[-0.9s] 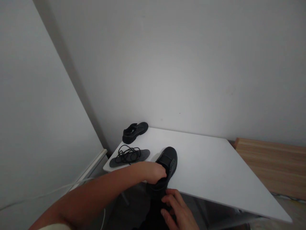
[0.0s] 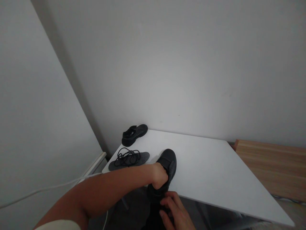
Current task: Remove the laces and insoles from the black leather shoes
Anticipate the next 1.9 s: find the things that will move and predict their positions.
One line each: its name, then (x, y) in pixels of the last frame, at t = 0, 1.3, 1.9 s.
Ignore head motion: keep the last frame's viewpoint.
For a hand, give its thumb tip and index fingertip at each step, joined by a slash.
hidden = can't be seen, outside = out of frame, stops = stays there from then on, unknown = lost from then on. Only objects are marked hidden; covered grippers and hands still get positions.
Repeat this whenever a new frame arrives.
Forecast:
dark gray insole: hidden (132, 143) (134, 160)
left hand: (157, 187)/(159, 184) (122, 153)/(128, 149) (134, 171)/(136, 154)
right hand: (166, 212)/(160, 206) (164, 196)/(165, 189) (164, 197)/(165, 189)

